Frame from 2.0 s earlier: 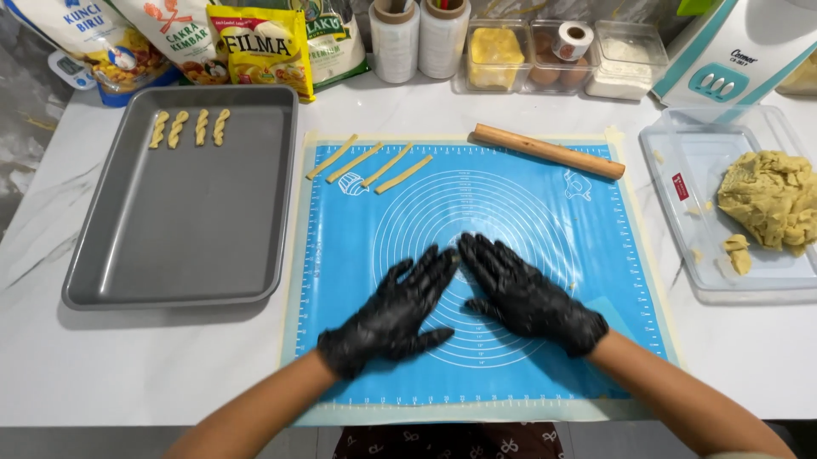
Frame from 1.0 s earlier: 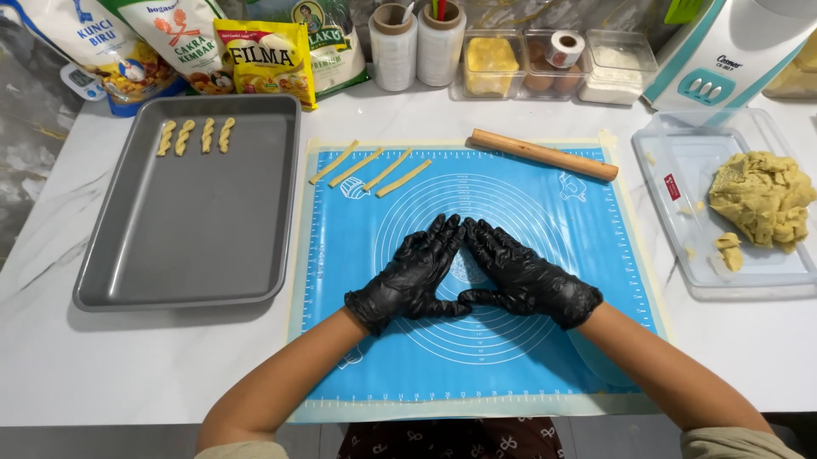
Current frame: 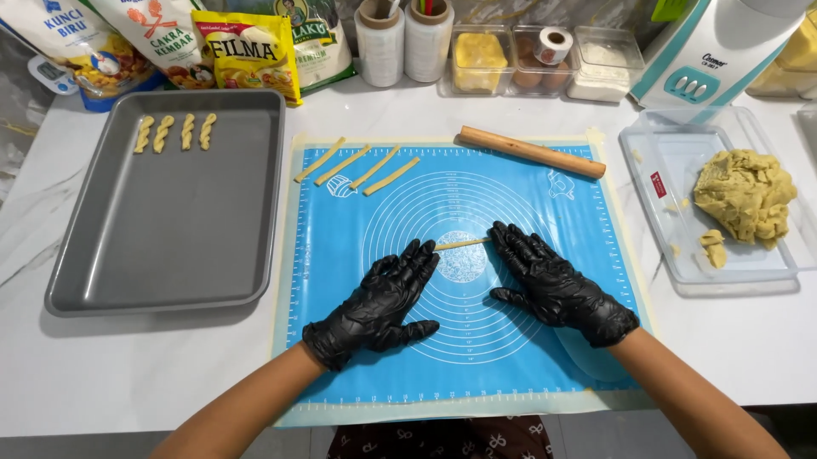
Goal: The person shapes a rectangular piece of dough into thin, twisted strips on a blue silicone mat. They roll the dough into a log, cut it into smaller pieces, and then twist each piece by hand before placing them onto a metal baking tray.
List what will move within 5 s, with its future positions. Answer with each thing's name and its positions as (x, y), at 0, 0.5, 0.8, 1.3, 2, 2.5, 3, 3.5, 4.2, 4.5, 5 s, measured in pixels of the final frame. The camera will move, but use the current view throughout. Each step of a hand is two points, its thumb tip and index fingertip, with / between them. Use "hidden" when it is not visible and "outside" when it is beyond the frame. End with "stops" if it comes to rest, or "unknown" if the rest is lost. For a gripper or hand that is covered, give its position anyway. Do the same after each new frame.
thin dough strip: (461, 244) (457, 244) (454, 245) (457, 250) (473, 234) (468, 235) (466, 241) (457, 214) (464, 207) (455, 202) (460, 200)
left hand: (426, 319)/(437, 262) (428, 293)/(439, 241) (425, 302)/(442, 251) (449, 332)/(463, 279) (465, 292)/(466, 288) (456, 233)/(472, 203) (451, 214)/(463, 156) (471, 222)/(472, 161) (458, 217)/(467, 204) (461, 226)/(465, 191) (448, 206)/(456, 196)
right hand: (490, 295)/(489, 238) (497, 295)/(488, 247) (482, 262)/(472, 218) (475, 251)/(461, 217) (483, 221)/(452, 191) (484, 233)/(467, 191) (478, 241)/(462, 218) (472, 216)/(464, 198) (475, 215)/(465, 198) (481, 209)/(469, 189) (484, 209)/(473, 189)

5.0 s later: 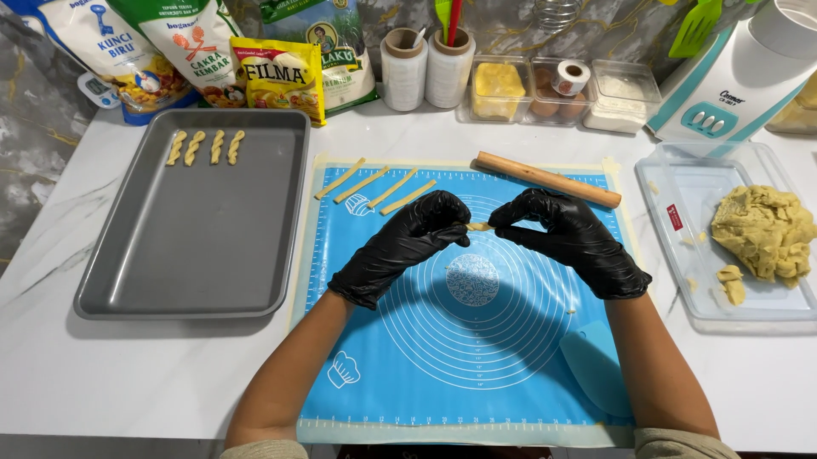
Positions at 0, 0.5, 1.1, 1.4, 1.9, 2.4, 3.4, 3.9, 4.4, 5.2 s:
thin dough strip: (479, 227) (475, 227) (467, 224) (467, 224) (465, 220) (464, 240) (476, 238) (456, 220) (258, 146) (251, 132)
left hand: (466, 231)/(474, 222) (463, 233)/(471, 218) (455, 225)/(462, 210) (453, 223)/(460, 210) (450, 218)/(457, 206) (459, 227)/(473, 224) (473, 255)/(483, 215) (447, 234)/(460, 206) (258, 160)/(255, 144) (260, 131)/(255, 129)
right hand: (502, 237)/(492, 218) (502, 238)/(491, 219) (494, 244)/(484, 227) (494, 242)/(484, 226) (490, 241)/(483, 225) (480, 247)/(469, 229) (492, 232)/(483, 215) (485, 223)/(471, 200) (472, 228)/(455, 212) (478, 231)/(458, 214)

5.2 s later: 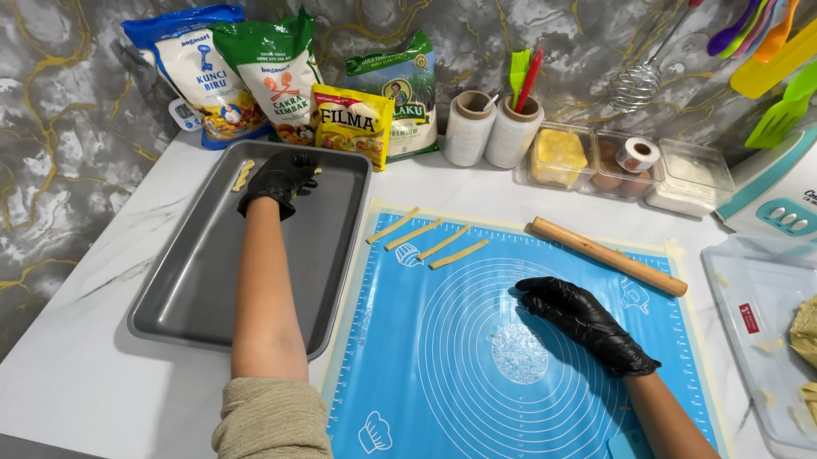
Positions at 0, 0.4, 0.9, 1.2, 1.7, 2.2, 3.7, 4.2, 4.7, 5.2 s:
thin dough strip: (393, 226) (393, 226) (393, 226) (393, 226) (393, 226) hidden (563, 334) (535, 324) (536, 333) (530, 332)
left hand: (325, 172)/(319, 168) (312, 178)/(317, 175) (314, 174)/(311, 161) (309, 185)/(307, 167) (414, 203)/(413, 192) (411, 211)/(415, 208) (567, 269)/(572, 277) (554, 308)/(542, 290) (545, 311)/(515, 297) (503, 333)/(504, 313)
right hand: (534, 306)/(514, 284) (535, 303)/(513, 282) (528, 300)/(509, 281) (530, 298)/(510, 282) (533, 297)/(515, 280) (538, 299)/(519, 282) (565, 344)/(551, 291) (543, 329)/(532, 294) (545, 360)/(530, 325) (562, 352)/(549, 333)

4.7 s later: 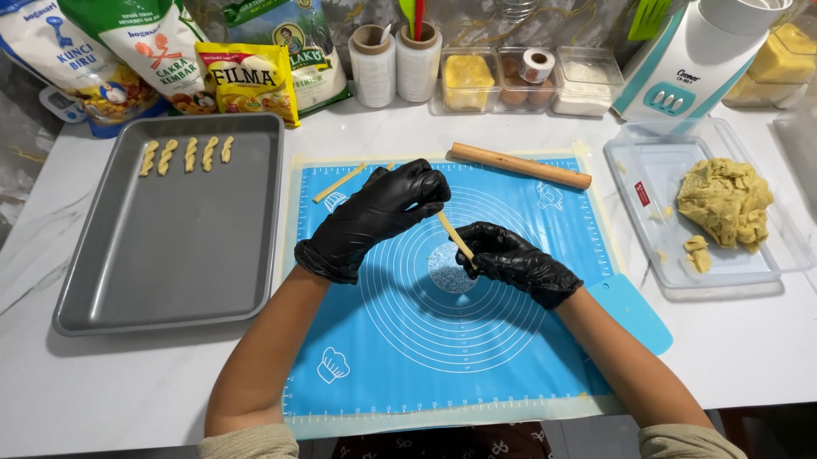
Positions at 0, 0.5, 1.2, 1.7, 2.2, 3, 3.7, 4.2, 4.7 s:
left hand: (455, 213)/(427, 206) (440, 251)/(437, 233) (434, 250)/(435, 219) (449, 266)/(448, 219) (471, 267)/(463, 230) (454, 234)/(461, 197) (462, 278)/(456, 225) (455, 246)/(462, 209) (438, 261)/(452, 221)
right hand: (470, 260)/(453, 234) (484, 250)/(472, 238) (485, 243)/(474, 234) (496, 236)/(480, 225) (463, 284)/(460, 243) (463, 259)/(460, 210) (460, 289)/(458, 234) (457, 265)/(457, 225) (467, 248)/(452, 224)

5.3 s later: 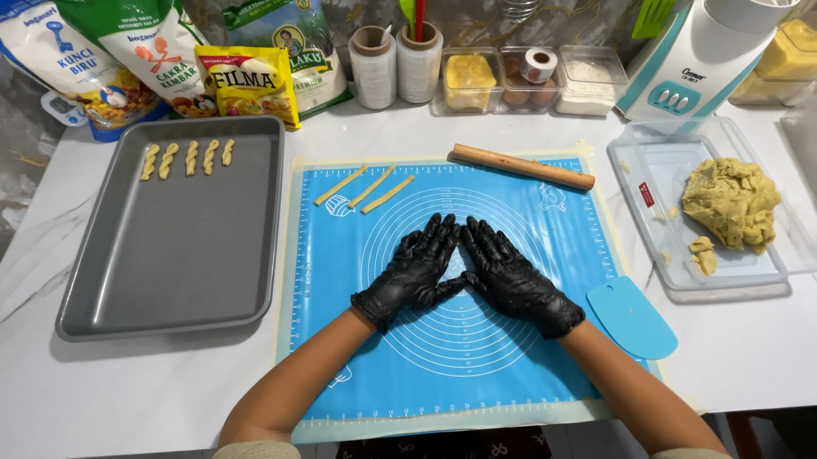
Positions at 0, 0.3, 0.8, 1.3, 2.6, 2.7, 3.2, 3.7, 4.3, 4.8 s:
thin dough strip: (456, 232) (454, 228) (452, 234) (450, 224) (450, 238) (450, 239) (447, 246) (447, 238) (464, 235) (467, 247)
left hand: (466, 285)/(461, 230) (459, 275)/(454, 213) (455, 292)/(444, 222) (463, 280)/(449, 208) (455, 278)/(448, 211) (455, 308)/(449, 238) (442, 310)/(444, 253) (429, 285)/(430, 237) (390, 215)/(444, 212) (469, 287)/(473, 244)
right hand: (466, 279)/(462, 237) (464, 260)/(457, 216) (465, 269)/(460, 222) (456, 258)/(449, 212) (450, 262)/(448, 213) (454, 289)/(450, 239) (466, 302)/(452, 256) (476, 297)/(462, 252) (496, 239)/(495, 228) (470, 299)/(471, 249)

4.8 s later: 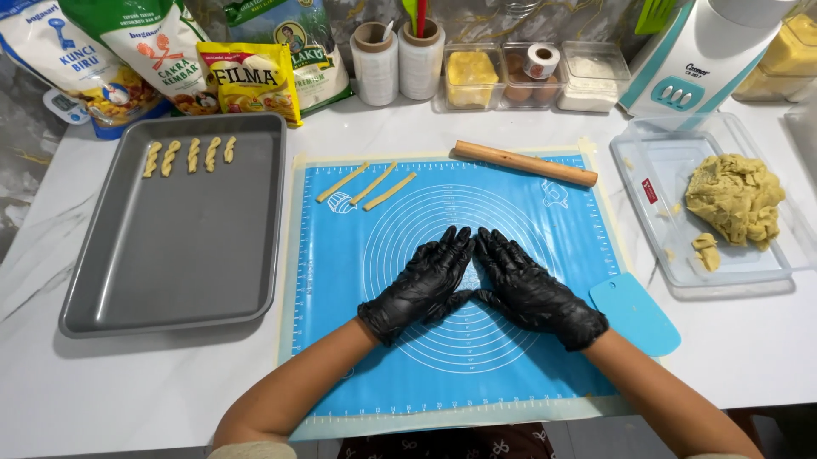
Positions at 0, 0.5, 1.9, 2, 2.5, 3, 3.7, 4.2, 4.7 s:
thin dough strip: (471, 241) (475, 254) (467, 219) (467, 228) (464, 224) (463, 232) (445, 226) (464, 231) (481, 264)
left hand: (472, 281)/(476, 238) (466, 306)/(474, 259) (471, 276)/(462, 208) (466, 275)/(460, 213) (454, 276)/(446, 214) (468, 298)/(464, 231) (424, 259)/(439, 215) (433, 241)/(431, 227) (423, 265)/(436, 260)
right hand: (474, 293)/(474, 244) (481, 307)/(478, 255) (472, 263)/(475, 210) (477, 271)/(477, 218) (483, 269)/(486, 212) (471, 267)/(469, 216) (450, 267)/(448, 213) (500, 233)/(491, 217) (512, 262)/(506, 250)

